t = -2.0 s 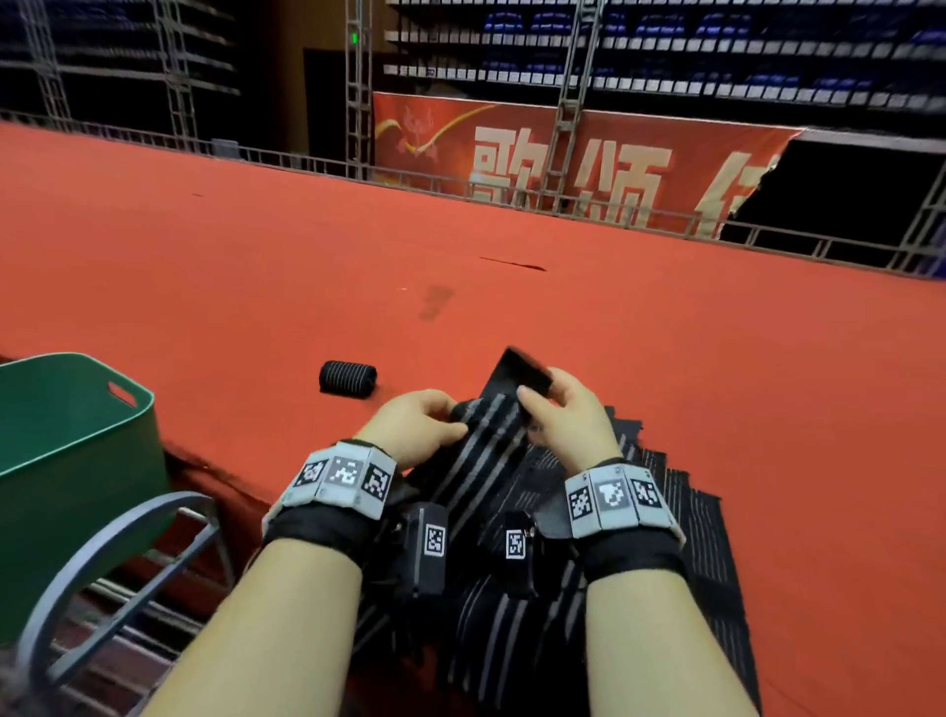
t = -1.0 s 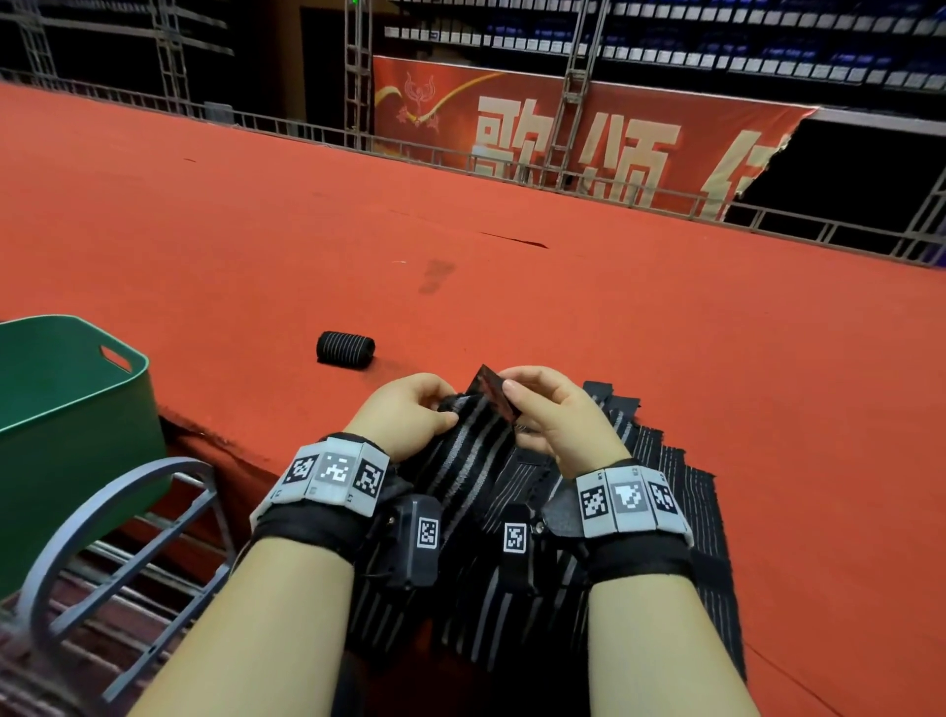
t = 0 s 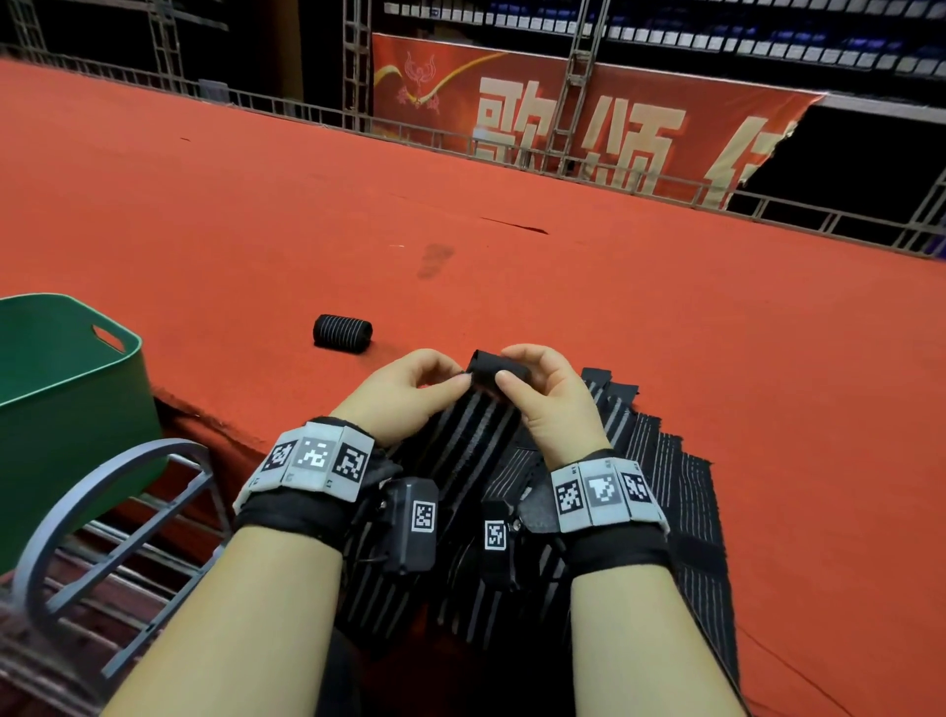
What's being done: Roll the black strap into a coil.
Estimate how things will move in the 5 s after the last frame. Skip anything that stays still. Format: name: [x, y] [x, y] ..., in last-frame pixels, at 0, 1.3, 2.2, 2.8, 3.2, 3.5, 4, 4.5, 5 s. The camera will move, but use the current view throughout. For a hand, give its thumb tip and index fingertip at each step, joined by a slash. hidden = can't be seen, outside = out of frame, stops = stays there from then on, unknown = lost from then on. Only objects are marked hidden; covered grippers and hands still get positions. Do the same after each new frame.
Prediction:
black strap with gray stripes: [461, 444] [449, 441] [449, 435] [444, 410] [419, 398] [417, 391] [410, 399] [415, 403] [412, 394]
left hand: [471, 374]/[470, 379] [462, 370]/[458, 355] [465, 349]/[462, 361] [439, 353]/[435, 319] [412, 360]/[407, 299] [415, 332]/[408, 286] [394, 339]/[403, 308] [394, 351]/[414, 312] [402, 351]/[395, 321]
right hand: [495, 375]/[496, 354] [476, 387]/[476, 378] [471, 402]/[479, 374] [500, 351]/[464, 351] [443, 359]/[452, 315] [442, 355]/[446, 298] [439, 338]/[436, 299] [457, 342]/[447, 324] [441, 383]/[454, 306]

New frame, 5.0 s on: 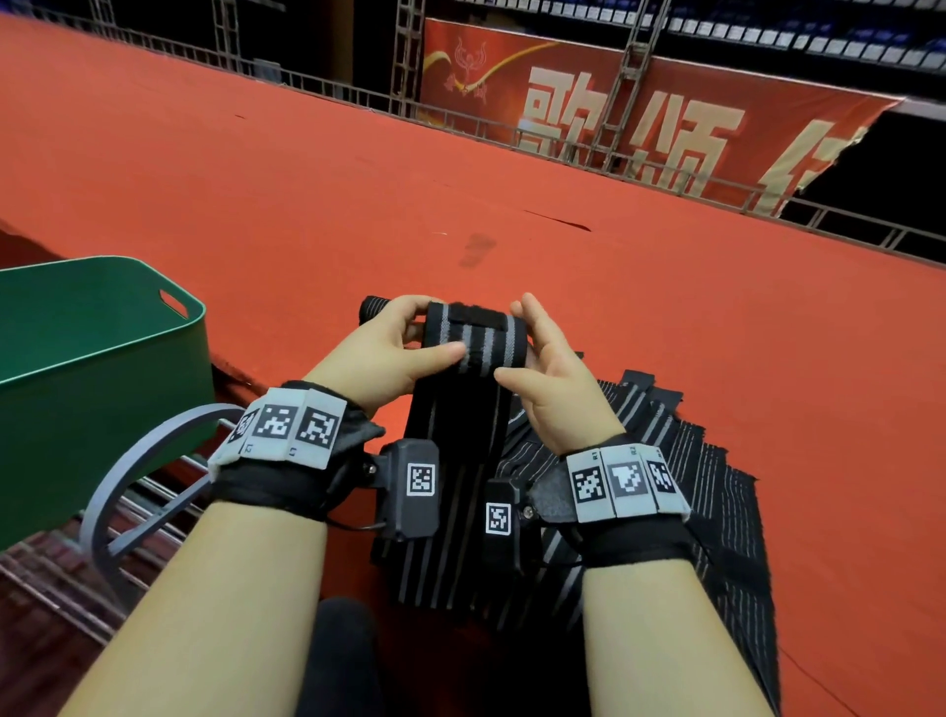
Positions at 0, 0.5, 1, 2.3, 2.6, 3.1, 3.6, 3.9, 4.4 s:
left hand: [463, 338]/[459, 307] [460, 351]/[464, 296] [463, 312]/[462, 301] [458, 348]/[451, 287] [460, 355]/[461, 314] [449, 380]/[450, 316] [400, 300]/[422, 316] [428, 341]/[431, 334] [421, 389]/[420, 328]
right hand: [497, 372]/[515, 296] [492, 342]/[531, 292] [493, 355]/[505, 316] [493, 354]/[537, 304] [491, 366]/[518, 308] [521, 334]/[490, 337] [507, 353]/[498, 326] [502, 383]/[503, 334] [504, 346]/[477, 344]

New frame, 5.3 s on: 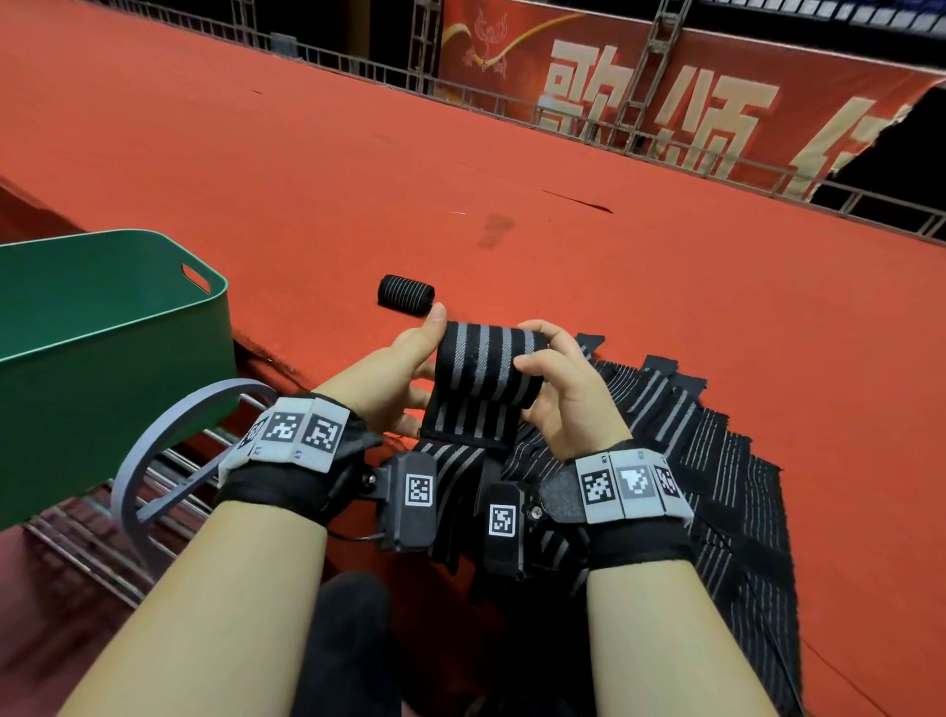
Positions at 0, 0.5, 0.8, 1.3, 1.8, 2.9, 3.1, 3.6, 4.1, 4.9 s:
black strap with gray stripes: [485, 373] [464, 375] [461, 370] [422, 342] [398, 311] [402, 307] [395, 306] [379, 304] stops
black strap with gray stripes: [458, 466] [458, 466] [458, 466] [458, 466] [458, 466] [458, 466] [458, 466] [506, 396] [543, 323] [597, 350]
left hand: [445, 302]/[470, 336] [453, 350]/[446, 337] [450, 352]/[442, 329] [413, 341]/[410, 294] [388, 304]/[383, 277] [399, 297]/[377, 279] [436, 309]/[419, 295] [516, 376]/[508, 374] [532, 292]/[529, 295] [561, 292]/[563, 297]
right hand: [514, 365]/[511, 330] [495, 390]/[481, 330] [493, 384]/[482, 320] [437, 341]/[436, 312] [399, 321]/[403, 308] [452, 311]/[463, 309] [517, 321]/[529, 335] [565, 359]/[570, 362] [564, 333]/[553, 299] [631, 285]/[606, 256]

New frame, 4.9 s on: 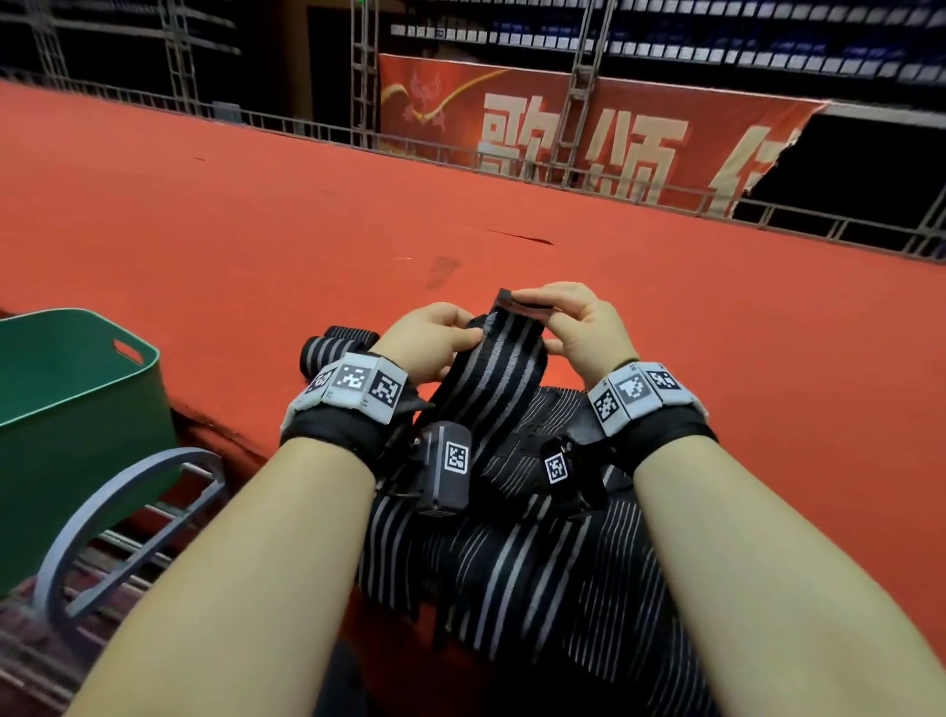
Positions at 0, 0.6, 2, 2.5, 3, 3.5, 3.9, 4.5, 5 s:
black strap with gray stripes: [488, 387] [459, 415] [440, 429] [436, 429] [431, 417] [419, 413] [421, 410] [423, 419] [414, 414]
left hand: [480, 332]/[481, 337] [455, 317]/[459, 335] [451, 343]/[453, 327] [449, 332]/[457, 340] [440, 359]/[428, 309] [421, 353]/[432, 330] [425, 306]/[436, 320] [443, 357]/[431, 331] [436, 363]/[412, 313]
right hand: [542, 319]/[512, 297] [485, 342]/[494, 305] [474, 345]/[471, 326] [469, 363]/[474, 356] [455, 372]/[467, 336] [453, 375]/[469, 344] [457, 366]/[474, 346] [466, 374]/[463, 344] [447, 355]/[445, 337]

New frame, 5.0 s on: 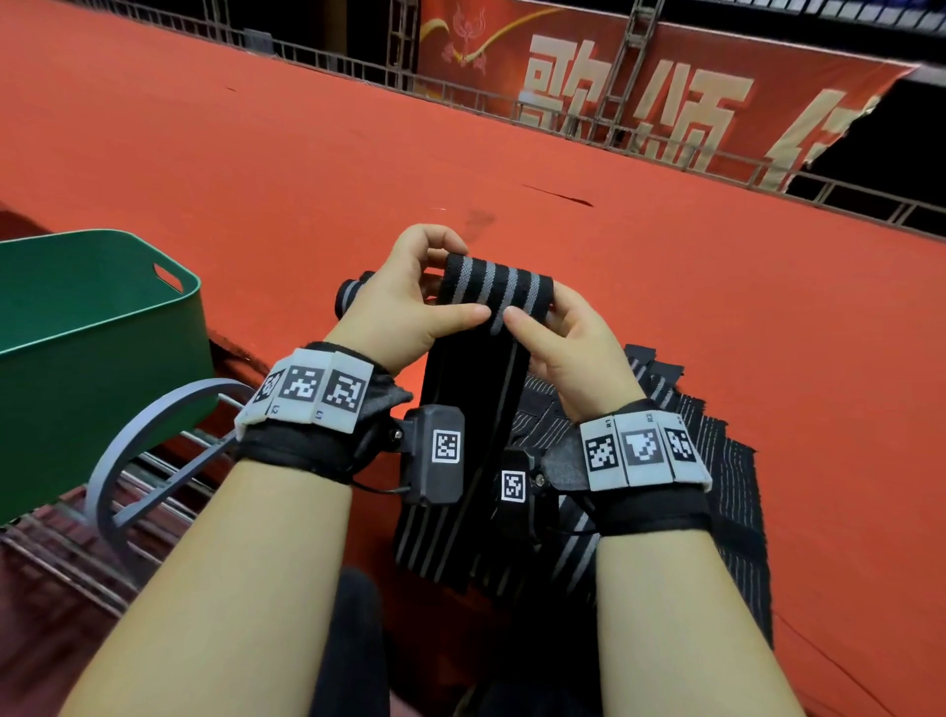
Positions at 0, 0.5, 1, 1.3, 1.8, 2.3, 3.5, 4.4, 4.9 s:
left hand: [490, 308]/[471, 252] [466, 263]/[487, 281] [487, 300]/[498, 285] [475, 313]/[483, 286] [476, 310]/[472, 252] [471, 323]/[467, 274] [465, 303]/[456, 278] [471, 332]/[451, 268] [463, 297]/[470, 285]
right hand: [502, 300]/[501, 282] [519, 317]/[528, 283] [506, 333]/[520, 298] [521, 325]/[542, 280] [514, 315]/[537, 274] [499, 331]/[529, 284] [490, 343]/[524, 273] [519, 312]/[510, 290] [512, 337]/[524, 291]

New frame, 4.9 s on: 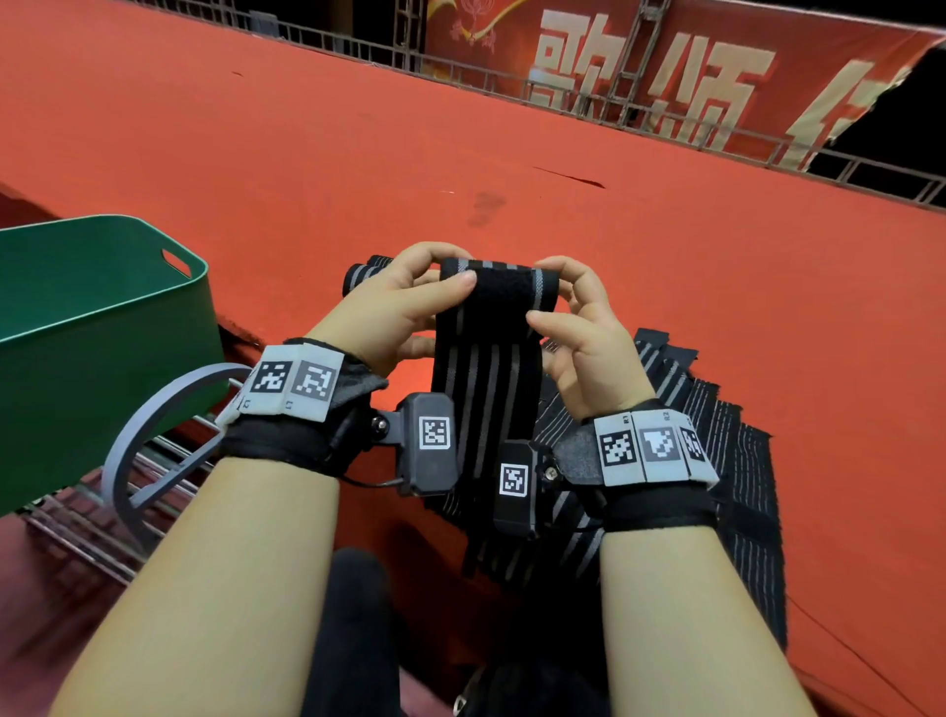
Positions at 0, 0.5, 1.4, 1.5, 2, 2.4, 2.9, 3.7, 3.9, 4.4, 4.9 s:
black strap with gray stripes: [495, 325] [495, 323] [488, 307] [491, 310] [470, 321] [423, 323] [366, 321] [359, 316] [360, 315] [351, 311] [351, 311]
left hand: [470, 276]/[477, 263] [489, 334]/[478, 281] [465, 336]/[444, 264] [467, 342]/[449, 268] [432, 268]/[440, 273] [420, 315]/[403, 292] [361, 307]/[342, 289] [352, 295]/[332, 282] [350, 296]/[323, 278] [432, 322]/[411, 301] [503, 384]/[499, 385]
right hand: [521, 317]/[533, 269] [516, 294]/[528, 282] [541, 274]/[530, 277] [560, 276]/[512, 287] [489, 329]/[504, 277] [431, 334]/[450, 280] [374, 328]/[391, 300] [366, 318]/[396, 300] [380, 317]/[404, 302] [506, 342]/[528, 336] [548, 366]/[553, 373]

